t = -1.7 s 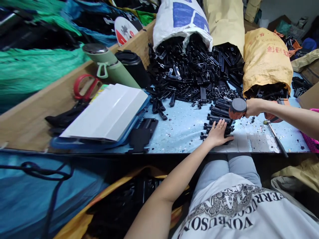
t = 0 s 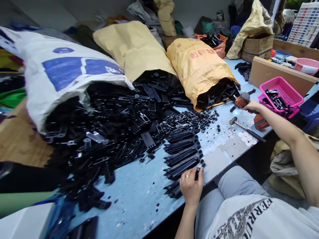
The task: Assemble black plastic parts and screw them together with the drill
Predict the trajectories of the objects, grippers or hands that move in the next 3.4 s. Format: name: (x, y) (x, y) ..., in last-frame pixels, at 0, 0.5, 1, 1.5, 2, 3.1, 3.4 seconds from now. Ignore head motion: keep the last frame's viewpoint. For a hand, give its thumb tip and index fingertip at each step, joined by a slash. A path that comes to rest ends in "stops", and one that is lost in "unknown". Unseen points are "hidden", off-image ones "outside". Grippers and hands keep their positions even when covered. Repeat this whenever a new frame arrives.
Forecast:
orange cordless drill: (251, 108) (265, 107) (248, 108) (245, 107) (250, 109) stops
bunch of assembled black plastic parts: (182, 159) (182, 159) (182, 159) (182, 159) (182, 159) (180, 166) (179, 176)
right hand: (242, 110)/(244, 108) (256, 107)/(258, 105) (241, 111)/(242, 108) (239, 110)/(244, 106) (211, 141)/(212, 136) (173, 163)/(172, 142) (173, 168)/(181, 157)

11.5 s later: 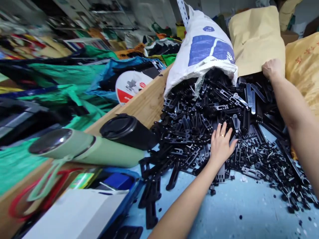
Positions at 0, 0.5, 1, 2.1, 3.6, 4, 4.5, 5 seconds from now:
left hand: (235, 140)/(231, 129) (238, 137)/(232, 126) (235, 135)/(229, 128) (185, 157)/(184, 154) outside outside outside outside

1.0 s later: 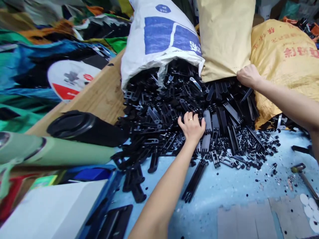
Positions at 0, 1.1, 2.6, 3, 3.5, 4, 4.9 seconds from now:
tan sack of black parts: (227, 37) (233, 37) stops
small black plastic cap: hidden hidden (254, 226) (285, 230) hidden hidden hidden
left hand: (203, 120)/(198, 115) (157, 146)/(155, 144) (254, 238)/(251, 214) outside/(277, 220) outside/(284, 232) (247, 226)/(237, 206) (247, 219)/(249, 205)
right hand: (236, 75)/(240, 78) (164, 129)/(166, 123) (271, 221)/(270, 198) outside/(275, 205) outside/(283, 226) (269, 199)/(263, 182) (289, 125)/(295, 118)

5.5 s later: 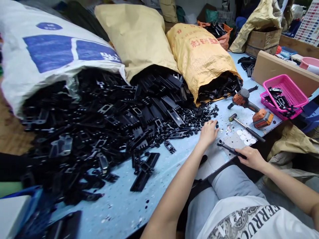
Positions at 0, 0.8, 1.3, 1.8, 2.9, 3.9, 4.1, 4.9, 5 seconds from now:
long black plastic bar: (202, 161) (202, 161) (202, 161) (202, 161) (196, 170) (197, 168) (197, 168) (199, 164) (199, 164)
thin black plastic lever: (231, 149) (219, 142) (220, 143) (224, 174) (196, 186) stops
glossy black lever piece: hidden hidden hidden hidden (237, 128) (236, 132) (236, 135) (224, 120) (232, 114)
left hand: (218, 130)/(217, 125) (203, 124)/(205, 121) (205, 130)/(201, 123) (214, 143)/(215, 142) (197, 162)/(196, 157) (200, 167)/(200, 159) (200, 167)/(200, 159) (206, 133)/(210, 132) (209, 131)/(212, 130)
right hand: (240, 158)/(234, 151) (227, 150)/(222, 143) (227, 150)/(224, 144) (222, 164)/(214, 157) (236, 137)/(237, 133) (243, 135)/(243, 132) (245, 136)/(244, 132) (232, 126)/(232, 124) (234, 123)/(236, 120)

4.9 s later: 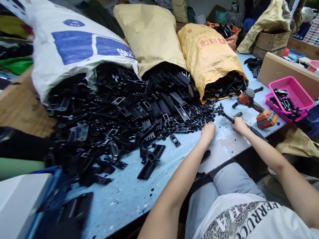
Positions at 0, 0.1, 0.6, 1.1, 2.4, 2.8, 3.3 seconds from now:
long black plastic bar: (204, 156) (204, 156) (204, 156) (200, 159) (190, 167) (187, 167) (185, 170)
glossy black lever piece: (228, 118) (236, 113) (236, 122) (231, 121) hidden (236, 121) (236, 121)
left hand: (209, 129)/(213, 129) (212, 128)/(216, 127) (204, 129)/(204, 126) (204, 160)/(204, 154) (203, 162)/(205, 154) (208, 159)/(209, 152) (211, 166)/(205, 155)
right hand: (235, 125)/(235, 123) (237, 121)/(239, 119) (234, 128)/(235, 125) (236, 122)/(236, 117) (210, 106)/(210, 107) (220, 162)/(222, 158) (214, 162)/(216, 157)

